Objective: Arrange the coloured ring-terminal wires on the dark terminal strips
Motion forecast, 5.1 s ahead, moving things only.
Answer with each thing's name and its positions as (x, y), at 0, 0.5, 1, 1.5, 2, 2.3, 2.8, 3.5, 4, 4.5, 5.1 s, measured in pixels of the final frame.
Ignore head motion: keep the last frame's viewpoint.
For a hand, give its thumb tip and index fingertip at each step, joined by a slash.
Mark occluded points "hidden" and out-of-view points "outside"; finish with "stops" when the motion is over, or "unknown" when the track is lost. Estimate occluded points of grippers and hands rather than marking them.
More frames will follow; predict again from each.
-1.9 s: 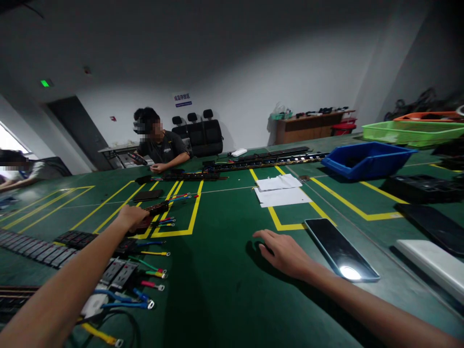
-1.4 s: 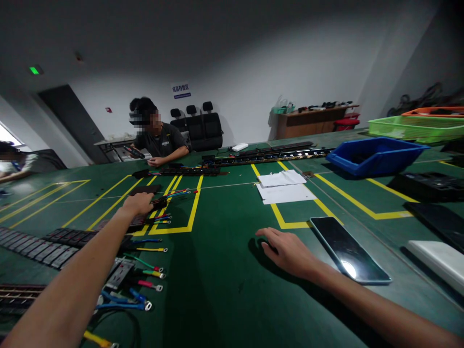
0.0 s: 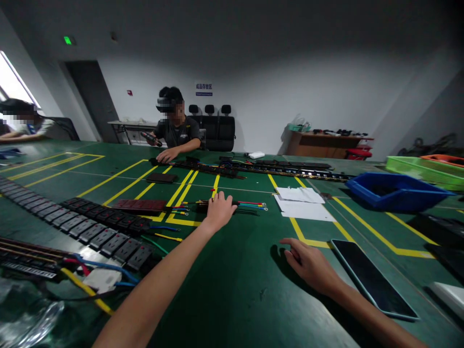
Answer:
black terminal strip with coloured ring-terminal wires: (223, 206) (229, 211) (235, 209) stops
left hand: (236, 205)/(231, 202) (243, 214)/(238, 205) stops
right hand: (287, 252)/(280, 245) (287, 239)/(282, 233) (276, 215)/(274, 209) (281, 216)/(278, 212) (277, 218)/(273, 215) (279, 217)/(275, 211) (278, 219)/(274, 212) (278, 219)/(274, 200) (276, 219)/(274, 205) (282, 215)/(276, 217) (282, 215)/(276, 211)

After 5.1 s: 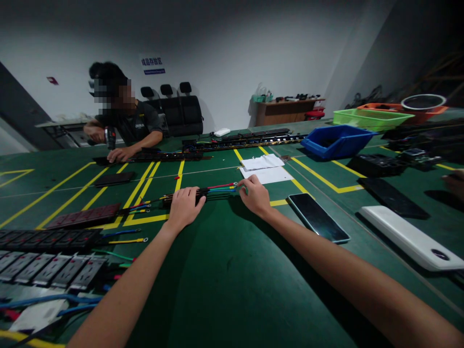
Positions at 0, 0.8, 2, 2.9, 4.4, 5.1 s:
right hand: (243, 188)/(239, 186) (242, 188)/(237, 186) (243, 187)/(240, 185) (241, 191)/(234, 179) (240, 190)/(233, 179) (237, 197)/(233, 178)

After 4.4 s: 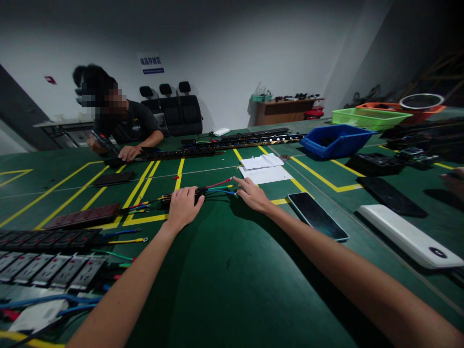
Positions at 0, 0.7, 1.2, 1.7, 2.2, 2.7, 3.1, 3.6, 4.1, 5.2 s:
right hand: (239, 189)/(233, 178) (237, 196)/(233, 178) (236, 197)/(232, 177) (239, 192)/(233, 182) (237, 187)/(232, 179) (238, 190)/(232, 179) (235, 196)/(231, 181) (233, 199)/(231, 180) (238, 200)/(232, 181) (234, 207)/(233, 174)

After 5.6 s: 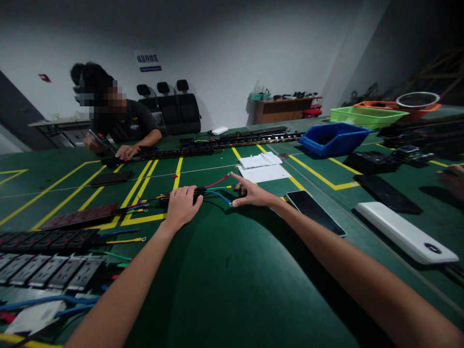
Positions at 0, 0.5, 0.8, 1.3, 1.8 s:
right hand: (233, 205)/(231, 173) (232, 191)/(230, 184) (234, 182)/(235, 193) stops

